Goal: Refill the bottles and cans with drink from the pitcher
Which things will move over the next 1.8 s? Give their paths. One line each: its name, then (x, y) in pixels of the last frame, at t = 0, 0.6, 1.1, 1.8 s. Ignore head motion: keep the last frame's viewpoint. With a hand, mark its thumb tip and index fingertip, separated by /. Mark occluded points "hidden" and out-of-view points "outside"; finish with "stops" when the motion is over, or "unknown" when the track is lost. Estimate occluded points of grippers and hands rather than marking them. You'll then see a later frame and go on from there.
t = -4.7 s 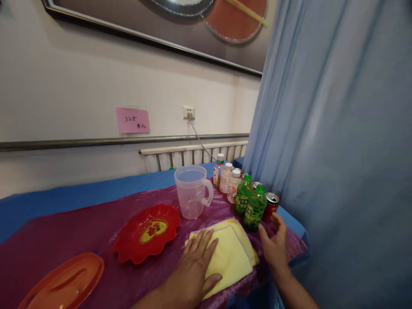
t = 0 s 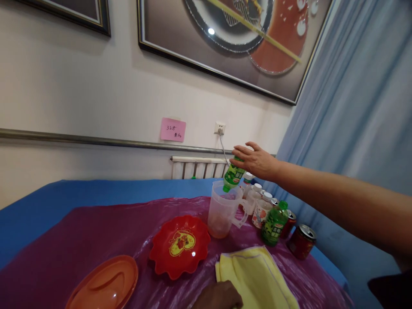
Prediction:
green plastic bottle: (235, 171) (233, 177) (244, 180) (238, 238)
right hand: (242, 164)/(232, 163) (242, 171)/(231, 168) (259, 175)/(249, 168) (227, 263)/(235, 239)

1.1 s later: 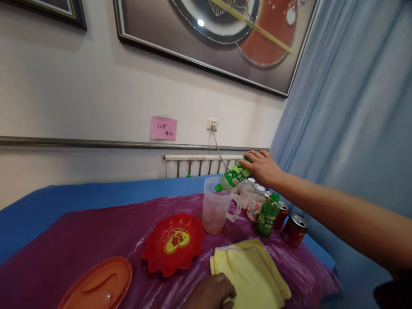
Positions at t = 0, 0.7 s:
green plastic bottle: (236, 176) (230, 233)
left hand: (226, 307)/(233, 302) outside
right hand: (250, 171)/(239, 164) (219, 258)/(227, 235)

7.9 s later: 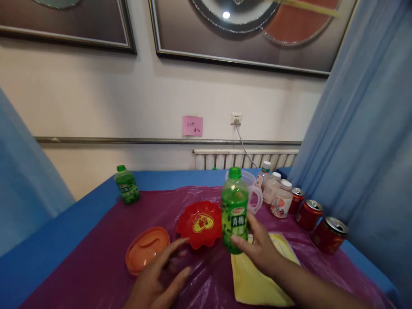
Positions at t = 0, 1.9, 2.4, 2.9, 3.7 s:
green plastic bottle: (234, 212) (113, 195) stops
clear bottle with white and pink label: (281, 201) (281, 201) (282, 195) (259, 229) (250, 252)
white bottle cap: (286, 184) (286, 184) (287, 181) (268, 199) (247, 235)
right hand: (232, 236)/(233, 211) (265, 217)/(269, 210) (274, 200)/(282, 198) (259, 242)/(255, 218) (252, 295)/(231, 244)

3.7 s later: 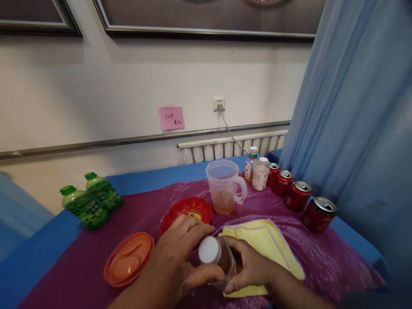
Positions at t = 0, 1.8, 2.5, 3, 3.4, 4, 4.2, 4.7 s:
clear bottle with white and pink label: (223, 261) (253, 166) (219, 173) (219, 171) (227, 152) (178, 246) (184, 245) (188, 250)
white bottle cap: (209, 251) hidden hidden hidden hidden (150, 243) (162, 246) (167, 248)
right hand: (228, 304)/(210, 246) (253, 174)/(254, 159) (223, 165)/(219, 166) (223, 164)/(217, 163) (234, 158)/(237, 144) (189, 254)/(193, 225) (194, 252)/(197, 226) (193, 266)/(198, 232)

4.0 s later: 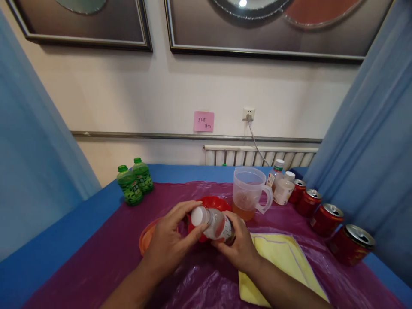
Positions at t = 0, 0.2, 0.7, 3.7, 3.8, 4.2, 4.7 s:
clear bottle with white and pink label: (218, 226) (218, 229) (220, 235) (118, 200) stops
white bottle cap: (199, 216) (204, 222) (210, 225) (110, 183) stops
clear bottle with white and yellow label: (283, 190) (283, 190) (283, 190) hidden (291, 186) (260, 243) (256, 258)
white bottle cap: (290, 175) (290, 175) (290, 175) hidden (301, 171) (252, 219) (244, 237)
left hand: (203, 224)/(201, 206) (210, 227)/(210, 211) (211, 235)/(223, 213) (169, 239)/(168, 225) (174, 242)/(172, 226) (226, 245)/(232, 214) (250, 270)/(240, 225)
right hand: (216, 241)/(222, 215) (219, 240)/(225, 217) (220, 251)/(229, 221) unknown

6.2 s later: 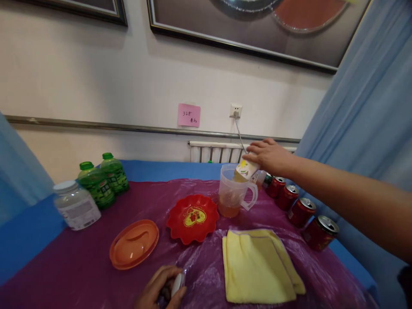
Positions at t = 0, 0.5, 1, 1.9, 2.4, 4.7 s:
clear bottle with white and yellow label: (247, 168) (236, 175) (247, 168) (204, 238) (203, 248) (44, 234)
white bottle cap: hidden hidden hidden (183, 232) (190, 235) (21, 209)
right hand: (254, 164)/(245, 160) (238, 170)/(234, 173) (256, 170)/(251, 161) (206, 257)/(212, 227) (204, 274)/(208, 236) (258, 187)/(266, 184)

